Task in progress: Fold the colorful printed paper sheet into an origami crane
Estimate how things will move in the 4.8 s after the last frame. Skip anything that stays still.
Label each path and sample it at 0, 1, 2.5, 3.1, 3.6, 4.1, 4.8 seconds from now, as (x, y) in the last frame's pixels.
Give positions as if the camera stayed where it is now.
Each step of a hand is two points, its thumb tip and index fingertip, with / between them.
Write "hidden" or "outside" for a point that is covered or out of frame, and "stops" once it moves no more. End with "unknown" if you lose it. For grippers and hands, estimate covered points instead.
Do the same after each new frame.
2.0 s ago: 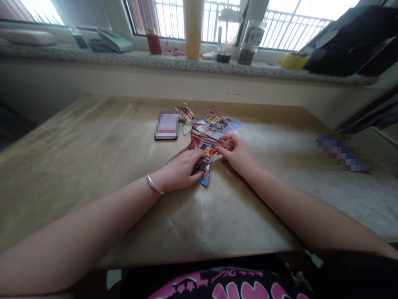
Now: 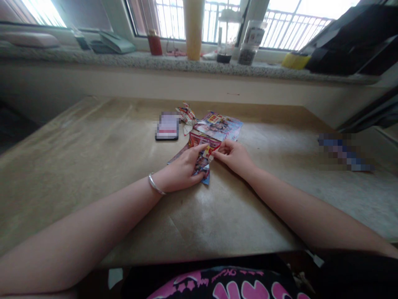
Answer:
folded colorful printed paper: (203, 156) (205, 156) (198, 154) (201, 151) (200, 151) (202, 153) (193, 165)
left hand: (205, 173)/(209, 147) (207, 193)/(211, 140) (205, 163)/(205, 132) (203, 158)/(210, 130) (204, 162)/(206, 127) (196, 155)/(204, 138) (191, 148)/(198, 146)
right hand: (211, 153)/(218, 153) (212, 151)/(216, 151) (207, 161)/(206, 154) (209, 157)/(211, 155) (210, 155)/(212, 156) (213, 155)/(214, 156) (209, 166)/(206, 169)

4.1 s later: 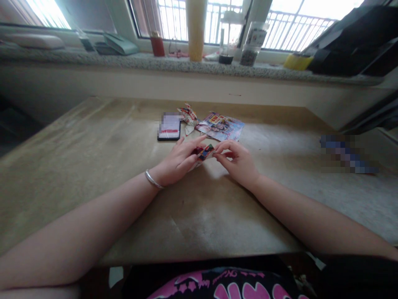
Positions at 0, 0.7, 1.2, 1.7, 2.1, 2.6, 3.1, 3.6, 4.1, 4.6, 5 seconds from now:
folded colorful printed paper: (205, 153) (195, 165) (200, 153) (205, 150) (205, 150) (205, 151) (205, 151) (200, 149) (201, 152) (203, 157) (204, 155)
left hand: (199, 155)/(206, 139) (193, 148)/(200, 146) (198, 159)/(197, 134) (201, 167)/(212, 161) (207, 178)/(214, 162) (204, 174)/(208, 164) (204, 169)/(205, 141) (207, 165)/(205, 132) (208, 164)/(208, 142) (208, 169)/(211, 147) (204, 167)/(208, 147)
right hand: (215, 155)/(216, 157) (210, 166)/(208, 169) (218, 157)/(213, 156) (219, 160)/(215, 158) (220, 159)/(214, 157) (217, 157)/(214, 157) (215, 153)/(214, 155) (212, 157)/(211, 159) (211, 158)/(212, 154) (209, 161)/(208, 161) (213, 154)/(212, 156)

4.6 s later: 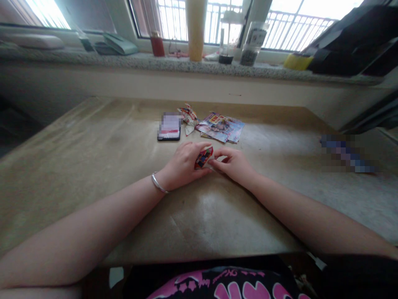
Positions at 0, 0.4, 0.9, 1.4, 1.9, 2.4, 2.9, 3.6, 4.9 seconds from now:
left hand: (209, 169)/(211, 147) (204, 167)/(209, 148) (206, 164)/(207, 149) (212, 159)/(208, 153) (208, 155)/(210, 155) (209, 153)/(207, 154) (203, 151)/(205, 151) (206, 154)/(209, 152) (210, 177)/(217, 171)
right hand: (209, 161)/(208, 161) (214, 154)/(212, 156) (211, 157)/(211, 156) (213, 157)/(214, 159) (212, 158)/(213, 157) (211, 160)/(210, 156) (212, 162)/(212, 154) (214, 157)/(209, 154) (219, 156)/(219, 158)

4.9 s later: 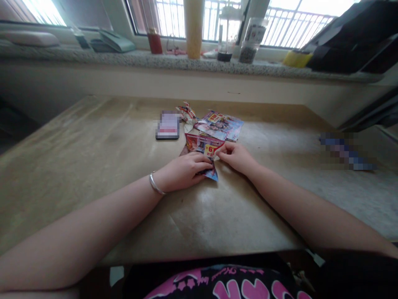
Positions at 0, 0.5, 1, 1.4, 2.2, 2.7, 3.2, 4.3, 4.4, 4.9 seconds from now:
left hand: (208, 176)/(215, 170) (206, 179)/(213, 177) (208, 180)/(214, 164) (209, 180)/(214, 164) (208, 179)/(216, 166) (207, 180)/(214, 168) (208, 180)/(213, 158) (207, 163)/(206, 135) (206, 161)/(207, 140) (208, 158)/(206, 144)
right hand: (217, 154)/(218, 157) (219, 153)/(220, 156) (214, 155)/(216, 147) (211, 152)/(214, 142) (221, 151)/(213, 150) (215, 151)/(216, 148) (213, 152)/(217, 150) (212, 155)/(218, 148) (212, 154)/(218, 151) (209, 157)/(211, 153)

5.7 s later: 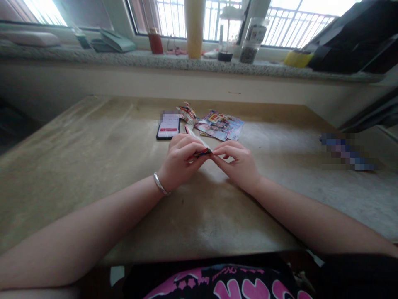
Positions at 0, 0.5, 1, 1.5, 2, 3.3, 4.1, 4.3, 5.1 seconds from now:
folded colorful printed paper: (203, 150) (204, 147) (206, 150) (208, 148) (207, 156) (210, 159) (208, 165) stops
left hand: (212, 157)/(207, 155) (210, 154)/(210, 153) (204, 151)/(204, 152) (201, 148)/(202, 146) (200, 146)/(199, 146) (199, 148)/(200, 148) (202, 151)/(203, 155) (204, 155)/(204, 157) (206, 156)/(200, 161)
right hand: (211, 157)/(210, 158) (214, 155)/(214, 157) (211, 161)/(211, 155) (217, 144)/(216, 143) (213, 146)/(211, 143) (215, 147)/(216, 149) (211, 152)/(210, 153) (211, 154)/(209, 157) (211, 156)/(211, 158)

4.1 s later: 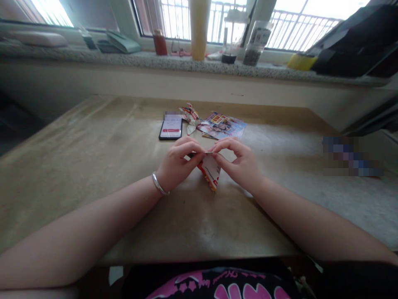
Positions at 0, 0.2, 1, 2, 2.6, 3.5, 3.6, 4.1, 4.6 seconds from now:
folded colorful printed paper: (210, 168) (214, 171) (212, 170) (211, 167) (212, 164) (210, 155) (207, 151) (207, 145) (207, 150)
left hand: (205, 153)/(206, 157) (206, 157)/(206, 160) (208, 159)/(203, 163) (205, 157)/(201, 162) (201, 153)/(199, 159) (197, 148)/(197, 147) (194, 143)/(195, 143) (190, 147)/(199, 151) (195, 161)/(201, 162)
right hand: (214, 154)/(213, 155) (213, 156)/(212, 159) (214, 158)/(213, 160) (217, 157)/(217, 158) (221, 151)/(218, 153) (223, 150)/(223, 152) (223, 150)/(222, 152) (220, 153)/(219, 154) (219, 154)/(216, 153)

